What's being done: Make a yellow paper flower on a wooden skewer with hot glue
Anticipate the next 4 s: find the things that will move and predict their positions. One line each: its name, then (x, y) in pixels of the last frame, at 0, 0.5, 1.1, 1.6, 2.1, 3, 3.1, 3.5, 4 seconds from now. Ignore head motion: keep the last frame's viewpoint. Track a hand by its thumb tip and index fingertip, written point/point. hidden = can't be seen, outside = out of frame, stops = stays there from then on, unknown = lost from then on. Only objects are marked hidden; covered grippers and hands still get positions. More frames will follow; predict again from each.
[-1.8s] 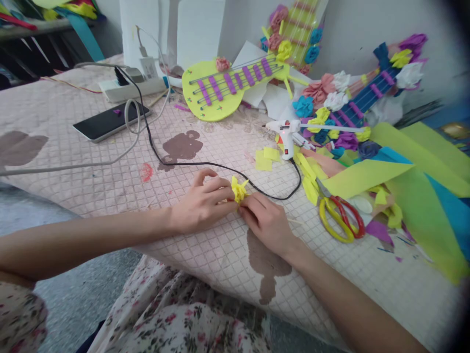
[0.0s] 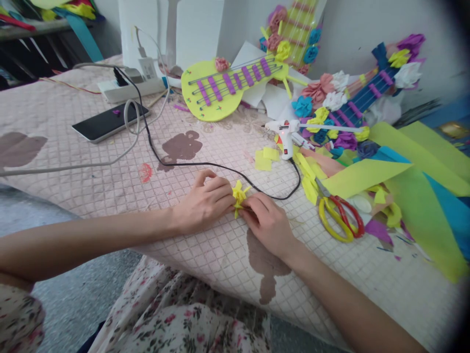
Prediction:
wooden skewer: hidden hidden (289, 219) (288, 218) (287, 218) (289, 219) (289, 220) (255, 212) (317, 202)
right hand: (244, 210)/(242, 211) (244, 208)/(243, 211) (245, 208)/(244, 212) (245, 210)/(241, 208) (240, 220)/(236, 224) (244, 209)/(242, 211) (244, 210)/(242, 213) (253, 213)/(251, 214) (320, 215)/(316, 208)

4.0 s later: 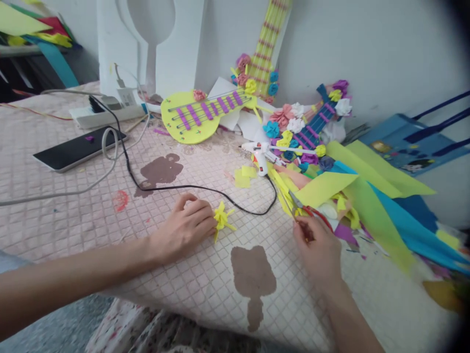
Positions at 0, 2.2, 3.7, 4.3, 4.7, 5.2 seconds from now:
wooden skewer: (292, 216) (272, 204) stops
white hot glue gun: (259, 153) hidden (278, 229) (273, 162) (257, 153) (257, 155)

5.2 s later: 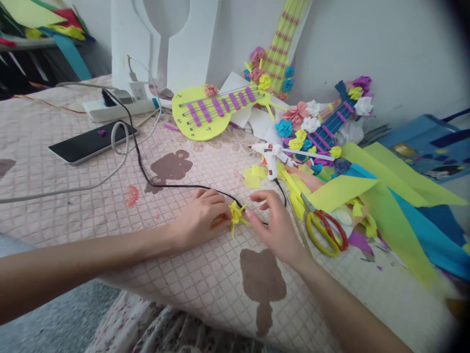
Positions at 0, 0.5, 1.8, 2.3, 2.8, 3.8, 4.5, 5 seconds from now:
wooden skewer: (297, 223) (297, 223) (297, 223) (304, 234) (297, 216) (299, 233) stops
right hand: (252, 211)/(253, 197) (242, 218)/(241, 204) (242, 217)/(238, 207) (297, 197)/(295, 199) (275, 207)/(272, 212) (240, 222)/(235, 219) (237, 223)/(233, 222) (238, 224)/(233, 223)

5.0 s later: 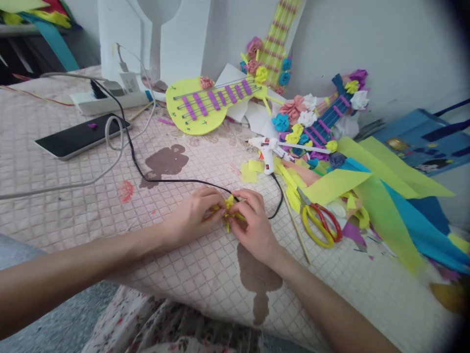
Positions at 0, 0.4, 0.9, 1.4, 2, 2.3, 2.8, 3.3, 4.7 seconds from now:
yellow paper flower: (229, 210) (230, 211) (230, 209) (232, 209) (232, 209) (233, 210) (235, 182) (220, 158) (220, 164)
white hot glue gun: (267, 149) (267, 149) (267, 149) (267, 149) (267, 149) (267, 149) (267, 149) (279, 146) (276, 171)
left hand: (224, 210)/(226, 215) (222, 215)/(227, 217) (222, 214)/(225, 218) (222, 213)/(227, 216) (222, 214)/(226, 216) (221, 215)/(227, 215) (225, 187)/(228, 189) (212, 163)/(214, 164) (213, 169)/(214, 170)
right hand: (234, 217)/(230, 217) (234, 218)/(230, 215) (235, 218)/(230, 219) (247, 208)/(244, 206) (259, 206)/(260, 203) (252, 208)/(250, 204) (284, 175)/(285, 171) (270, 158)/(272, 168) (266, 188)/(268, 183)

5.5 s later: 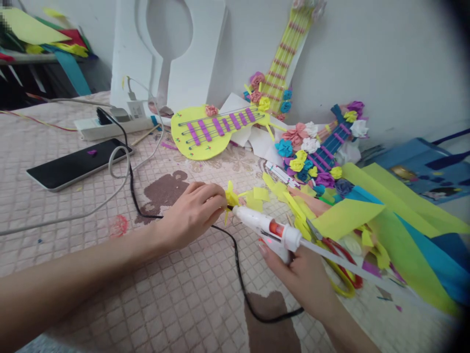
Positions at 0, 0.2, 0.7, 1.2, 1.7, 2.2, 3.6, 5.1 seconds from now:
yellow paper flower: (231, 199) (229, 199) (236, 214) (248, 254) (250, 263) (249, 265) (252, 268) (255, 268)
white hot glue gun: (269, 230) (290, 225) (267, 169) (268, 176) stops
left hand: (223, 206)/(226, 209) (219, 204)/(222, 208) (223, 220)/(228, 223) (235, 258)/(240, 262) (237, 267)/(241, 272) (238, 269)/(242, 274) (235, 276)/(246, 278) (237, 280)/(245, 281)
right hand: (263, 247)/(263, 235) (277, 242)/(276, 232) (261, 180)/(262, 176) (271, 195)/(274, 180) (267, 260)/(263, 244) (254, 277)/(254, 275) (255, 278)/(253, 267) (252, 266)/(255, 257)

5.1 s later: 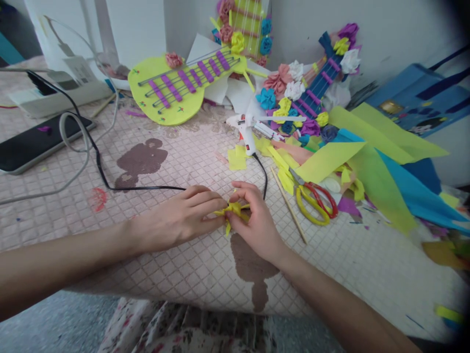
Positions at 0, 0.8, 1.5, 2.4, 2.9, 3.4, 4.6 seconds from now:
wooden skewer: (289, 206) (289, 206) hidden (294, 207) (275, 195) (245, 209) (246, 212)
left hand: (216, 222)/(226, 224) (211, 205)/(220, 201) (215, 214)/(219, 213) (213, 209)/(216, 212) (214, 210)/(216, 209) (212, 215)/(212, 211) (214, 212)/(217, 213)
right hand: (232, 213)/(232, 203) (260, 192)/(257, 191) (268, 186)/(268, 193) (287, 194)/(288, 198) (270, 196)/(265, 192) (243, 218)/(246, 220) (246, 218)/(246, 223)

